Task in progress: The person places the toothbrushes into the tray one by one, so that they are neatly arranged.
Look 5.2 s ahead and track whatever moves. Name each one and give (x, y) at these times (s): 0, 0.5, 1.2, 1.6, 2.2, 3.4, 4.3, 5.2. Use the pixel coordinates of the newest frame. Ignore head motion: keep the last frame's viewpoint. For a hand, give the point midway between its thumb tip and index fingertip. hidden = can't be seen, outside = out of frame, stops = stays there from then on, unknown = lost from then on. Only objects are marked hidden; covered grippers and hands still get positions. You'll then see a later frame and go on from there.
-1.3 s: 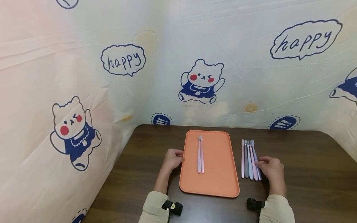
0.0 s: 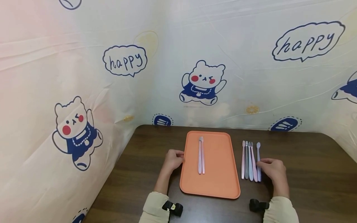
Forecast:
lavender blue toothbrush: (259, 162) (260, 161) (259, 160) (257, 158) (253, 157) (243, 156) (237, 155) (234, 155)
right hand: (255, 163) (255, 161) (254, 160) (251, 160) (248, 158) (238, 158) (233, 156) (229, 156)

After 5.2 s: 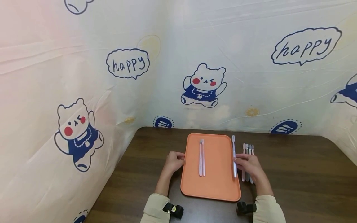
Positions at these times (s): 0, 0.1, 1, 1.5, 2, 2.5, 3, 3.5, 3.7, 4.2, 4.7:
lavender blue toothbrush: (234, 157) (233, 157) (229, 156) (226, 156) (222, 154) (220, 155) (219, 155) (217, 156) (216, 155) (214, 155) (212, 155)
right hand: (229, 158) (229, 158) (225, 158) (222, 156) (218, 156) (216, 156) (215, 157) (212, 157) (211, 157) (209, 156) (208, 157)

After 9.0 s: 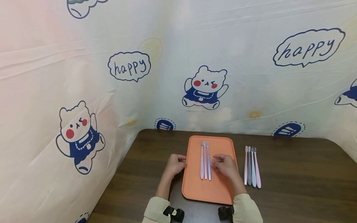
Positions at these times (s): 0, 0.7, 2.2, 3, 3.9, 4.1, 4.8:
right hand: (208, 160) (211, 158) (215, 158) (222, 158) (233, 158) (235, 158) (241, 158)

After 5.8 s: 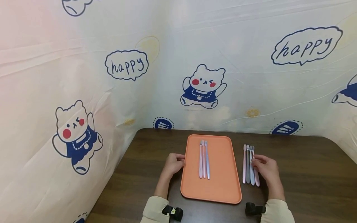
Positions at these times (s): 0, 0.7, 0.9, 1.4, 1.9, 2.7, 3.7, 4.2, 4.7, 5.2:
right hand: (249, 159) (254, 162) (253, 163) (253, 165) (253, 165) (251, 165) (252, 163) (251, 161) (250, 160) (247, 159)

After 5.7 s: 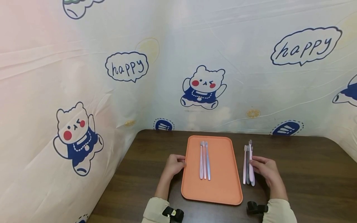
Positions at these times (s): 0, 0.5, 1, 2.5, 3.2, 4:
pink wide-handled toothbrush: (251, 160) (247, 160) (244, 161) (236, 161) (234, 160) (231, 160)
right hand: (247, 159) (243, 160) (240, 159) (232, 160) (229, 159) (227, 159)

